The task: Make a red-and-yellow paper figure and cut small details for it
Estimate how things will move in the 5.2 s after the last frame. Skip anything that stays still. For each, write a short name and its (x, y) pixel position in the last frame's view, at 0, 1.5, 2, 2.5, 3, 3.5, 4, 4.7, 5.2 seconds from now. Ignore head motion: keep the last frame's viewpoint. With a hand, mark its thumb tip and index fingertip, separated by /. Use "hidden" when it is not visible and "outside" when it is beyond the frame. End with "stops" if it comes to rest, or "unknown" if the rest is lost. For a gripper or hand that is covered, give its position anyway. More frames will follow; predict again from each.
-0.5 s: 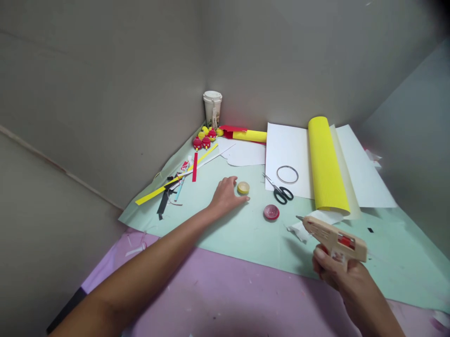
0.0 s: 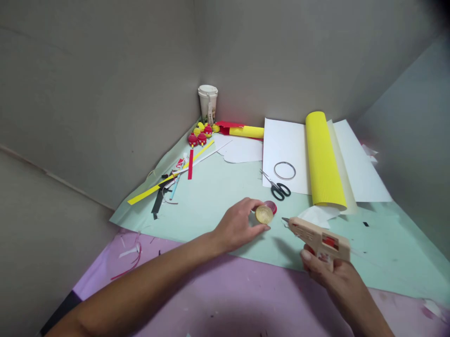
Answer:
beige hot glue gun: (320, 240) (298, 245) (299, 245) (303, 245) (303, 246) (301, 246) stops
yellow coiled paper dome: (264, 214) (267, 231) stops
left hand: (266, 223)/(263, 204) (271, 244)/(272, 226) (271, 245)/(273, 226) (269, 241)/(272, 223) (269, 241)/(271, 223) (270, 241)/(271, 224) (270, 242)/(272, 224) (272, 245)/(273, 226) (272, 246)/(273, 226)
right hand: (304, 250)/(303, 256) (287, 259)/(280, 247) (289, 259)/(282, 245) (290, 259)/(283, 244) (291, 258)/(285, 248) (290, 261)/(283, 250) (288, 258)/(282, 247) stops

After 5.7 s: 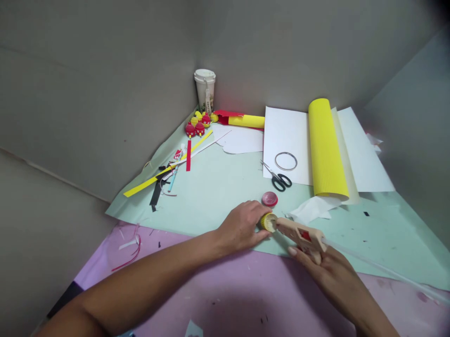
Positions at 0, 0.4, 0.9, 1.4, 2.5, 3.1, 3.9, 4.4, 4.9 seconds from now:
left hand: (270, 233)/(273, 216) (273, 236)/(274, 217) (276, 240)/(275, 217) (275, 240)/(274, 218) (276, 241)/(275, 220) (270, 233)/(271, 215) (270, 229)/(273, 216) (271, 231)/(274, 215) (278, 241)/(278, 219)
right hand: (291, 250)/(284, 235) (288, 250)/(281, 237) (289, 249)/(282, 230) (289, 250)/(281, 232) (289, 251)/(280, 231) (292, 250)/(284, 233) (290, 254)/(281, 244) (290, 254)/(281, 240) (290, 249)/(283, 236)

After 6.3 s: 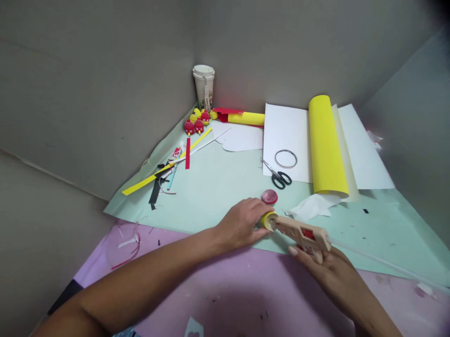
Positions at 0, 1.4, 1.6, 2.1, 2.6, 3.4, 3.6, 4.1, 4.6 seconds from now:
yellow coiled paper dome: (269, 221) (269, 214) (268, 214) (270, 217) (270, 221) (271, 225) (272, 227) (271, 231) (269, 232)
left hand: (273, 230)/(275, 214) (274, 224)/(272, 208) (272, 222)/(271, 206) (274, 230)/(271, 211) (276, 238)/(273, 216) (277, 243)/(276, 222) (276, 246)/(275, 224) (273, 250)/(276, 229) (273, 250)/(279, 235)
right hand: (292, 247)/(286, 235) (295, 241)/(290, 232) (291, 244)/(285, 238) (296, 240)/(295, 250) (295, 243)/(296, 253) (294, 247)/(298, 260) (295, 247)/(307, 267) (296, 249)/(293, 252) unknown

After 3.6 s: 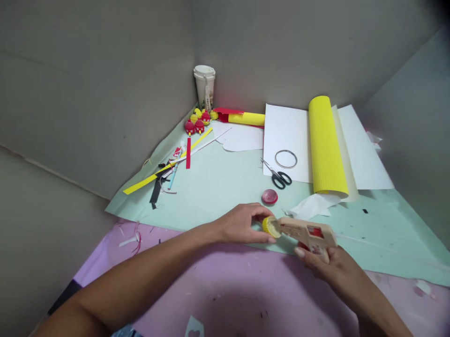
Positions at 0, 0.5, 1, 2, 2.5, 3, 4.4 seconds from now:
yellow coiled paper dome: (271, 227) (271, 230) (269, 231) (268, 217) (269, 216) (270, 215) (270, 219)
left hand: (276, 244)/(275, 224) (273, 249)/(276, 229) (273, 249)/(278, 234) (270, 234)/(274, 211) (272, 232)/(274, 208) (275, 233)/(274, 208) (274, 236)/(273, 210)
right hand: (294, 246)/(306, 266) (296, 248)/(292, 251) unknown

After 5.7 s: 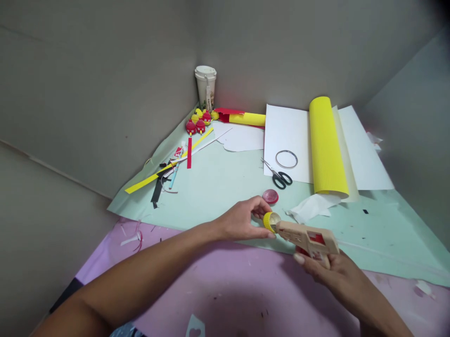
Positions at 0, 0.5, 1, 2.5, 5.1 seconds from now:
beige hot glue gun: (311, 240) (367, 234) (412, 229) outside hidden
yellow coiled paper dome: (271, 222) (268, 212) (251, 184) (237, 177) (241, 179)
crumpled white tissue: (314, 207) (314, 207) (312, 208) (360, 221) (367, 213)
left hand: (276, 240)/(271, 215) (274, 227)/(271, 204) (255, 190)/(256, 182) (241, 182)/(237, 173) (243, 187)/(241, 175)

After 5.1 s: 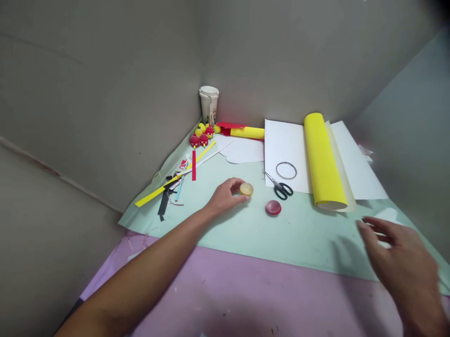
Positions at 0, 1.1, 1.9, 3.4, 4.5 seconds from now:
red coiled paper dome: (273, 208) (274, 208) (250, 174) (251, 176) (244, 180)
yellow coiled paper dome: (246, 190) (244, 193) (238, 185) stops
left hand: (248, 198)/(246, 186) (245, 199)/(243, 188) (240, 192)/(238, 184) (239, 191)/(234, 182) (235, 192)/(234, 181)
right hand: (345, 223)/(347, 217) (272, 214)/(277, 202) (245, 181)/(247, 174) (249, 178)/(252, 171) (238, 189)/(236, 178)

